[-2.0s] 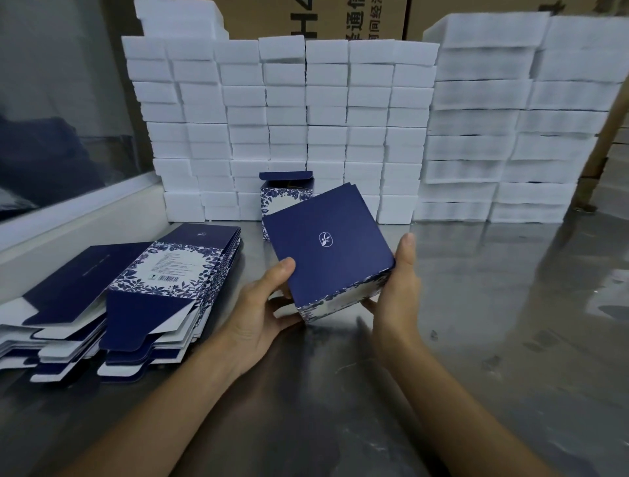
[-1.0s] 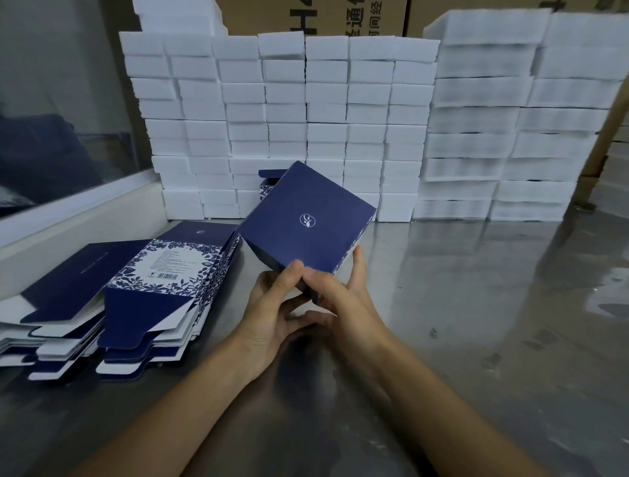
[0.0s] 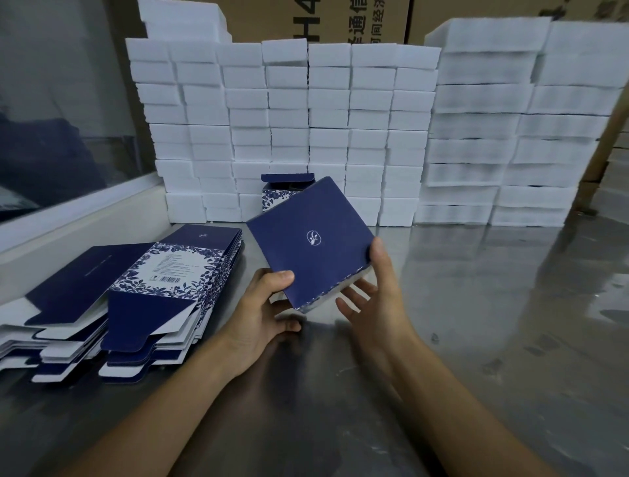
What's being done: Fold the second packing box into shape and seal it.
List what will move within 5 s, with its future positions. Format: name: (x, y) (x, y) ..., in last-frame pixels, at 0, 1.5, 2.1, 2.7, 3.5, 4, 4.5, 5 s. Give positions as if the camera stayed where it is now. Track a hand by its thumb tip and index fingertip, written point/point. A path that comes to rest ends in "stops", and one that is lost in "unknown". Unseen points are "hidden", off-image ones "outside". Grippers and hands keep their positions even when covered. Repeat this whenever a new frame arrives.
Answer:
navy floral packing box: (312, 244) (281, 270) (293, 248) (314, 261) (325, 260) (329, 277) stops
left hand: (293, 280)/(300, 271) (254, 235)/(241, 255) (258, 261)/(249, 238) (290, 258)/(287, 239) (292, 258)/(294, 238) (298, 262)/(308, 247) (303, 262)/(310, 252) (290, 266)/(293, 242)
right hand: (366, 240)/(353, 250) (299, 284)/(298, 307) (309, 279)/(313, 307) (311, 312)/(324, 338) (388, 245)/(368, 267) (333, 258)/(332, 239) (337, 262)/(335, 254) (365, 255)/(357, 246)

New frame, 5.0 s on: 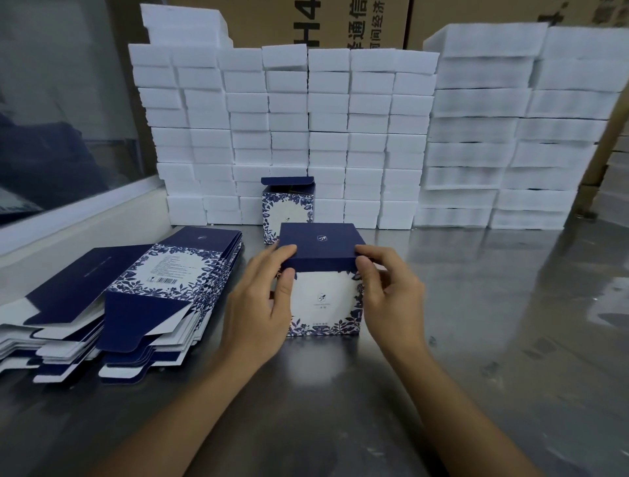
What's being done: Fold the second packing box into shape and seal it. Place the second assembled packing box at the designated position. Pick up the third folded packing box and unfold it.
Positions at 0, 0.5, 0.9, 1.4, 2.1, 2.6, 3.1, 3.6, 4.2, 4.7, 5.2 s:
navy floral packing box: hidden hidden (317, 245) (312, 218) (331, 208) stops
navy floral packing box: (146, 277) (146, 277) (146, 277) (146, 277) (153, 274) (156, 288) (159, 284) (150, 273) (269, 242) (298, 280) (328, 281)
left hand: (288, 269)/(292, 245) (296, 286)/(289, 228) (227, 289)/(217, 274) (228, 288)/(213, 266) (215, 286)/(188, 272) (211, 282)/(175, 279) (201, 272)/(189, 257) (186, 283)/(193, 277) (300, 274)/(319, 276) (287, 288)/(274, 258) (276, 287)/(271, 271)
right hand: (363, 258)/(355, 249) (312, 286)/(325, 244) (331, 260)/(344, 222) (314, 255)/(326, 216) (311, 267)/(317, 267) (341, 287)/(336, 296) (344, 288)/(339, 296) (342, 288)/(339, 297) (351, 254)/(324, 282) (365, 269)/(353, 275) (375, 267)/(370, 261)

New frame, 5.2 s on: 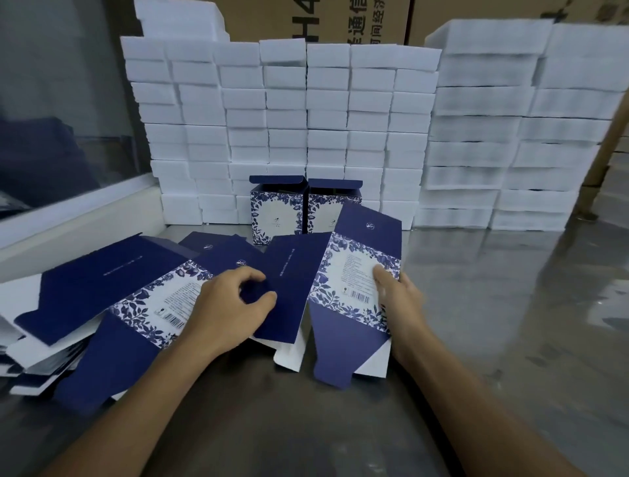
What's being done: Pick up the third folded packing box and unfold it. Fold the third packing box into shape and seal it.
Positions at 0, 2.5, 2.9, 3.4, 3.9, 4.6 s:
navy floral packing box: (326, 287) (275, 214) (303, 230) (318, 265) (307, 264) (296, 256)
left hand: (272, 290)/(267, 273) (241, 240)/(297, 260) (300, 271)/(290, 234) (252, 250)/(253, 290) (244, 253)/(262, 282) (234, 251)/(256, 276)
right hand: (375, 270)/(370, 263) (268, 313)/(328, 211) (350, 245)/(331, 228) (409, 227)/(374, 259) (381, 248)/(382, 246) (337, 294)/(329, 261)

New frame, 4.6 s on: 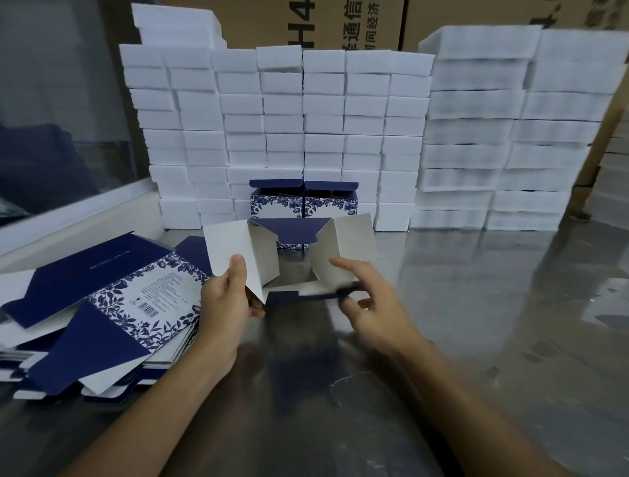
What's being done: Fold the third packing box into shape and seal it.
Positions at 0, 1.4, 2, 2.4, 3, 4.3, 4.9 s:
navy floral packing box: (295, 259) (303, 247) (308, 254) (311, 255) (306, 271) (300, 272) (308, 270)
left hand: (234, 255)/(255, 278) (289, 284)/(297, 310) (288, 288)/(294, 311) (291, 294)/(288, 310) (287, 276)/(276, 239) (283, 263)/(273, 261) (285, 268)/(277, 259)
right hand: (335, 296)/(327, 263) (334, 267)/(330, 303) (365, 261)/(357, 293) (362, 271)/(366, 298) (351, 256)/(345, 243) (334, 278)/(334, 288) (320, 280)/(343, 243)

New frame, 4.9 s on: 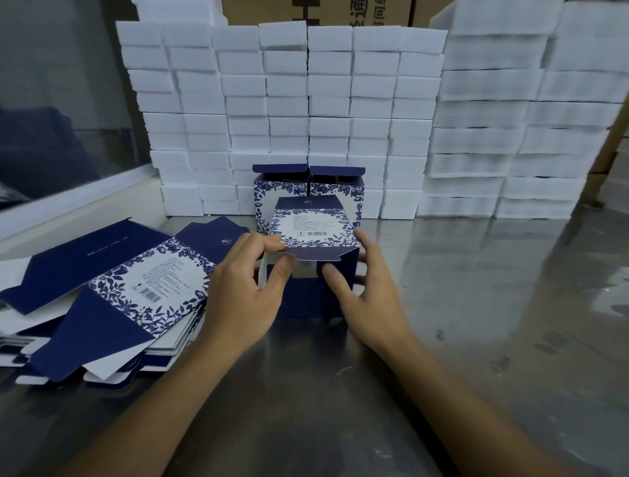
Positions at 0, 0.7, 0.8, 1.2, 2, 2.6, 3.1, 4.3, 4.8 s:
left hand: (290, 254)/(282, 244) (289, 259)/(271, 281) (285, 256)/(271, 284) (289, 267)/(277, 286) (297, 301)/(270, 321) (271, 257)/(273, 238) (284, 256)/(290, 245) (288, 268)/(284, 239) (296, 288)/(259, 230)
right hand: (326, 267)/(350, 229) (352, 230)/(345, 257) (353, 232)/(346, 259) (348, 232)/(343, 257) (355, 229)/(349, 256) (354, 255)/(345, 249) (308, 263)/(302, 248) (352, 250)/(349, 250) (318, 282)/(339, 266)

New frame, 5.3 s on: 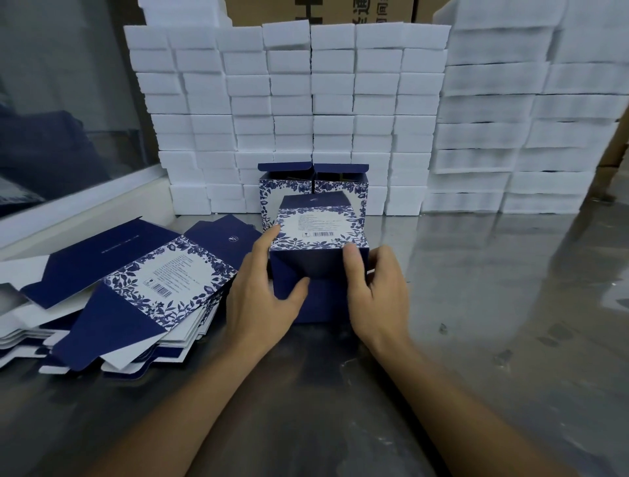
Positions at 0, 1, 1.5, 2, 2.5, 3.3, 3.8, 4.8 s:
navy floral packing box: (318, 258) (334, 249) (330, 261) (328, 241) (316, 235) (325, 246) (325, 241) (316, 254)
left hand: (308, 279)/(277, 225) (298, 265)/(268, 235) (314, 284)/(308, 258) (330, 300)/(268, 221) (312, 294)/(253, 212) (312, 309)/(274, 215) (330, 309)/(273, 213) (268, 239)/(253, 193)
right hand: (349, 248)/(357, 269) (369, 283)/(357, 251) (387, 236)/(343, 249) (391, 246)/(372, 261) (319, 257)/(328, 312) (351, 262)/(363, 296) (367, 245)/(348, 273) (374, 218)/(345, 231)

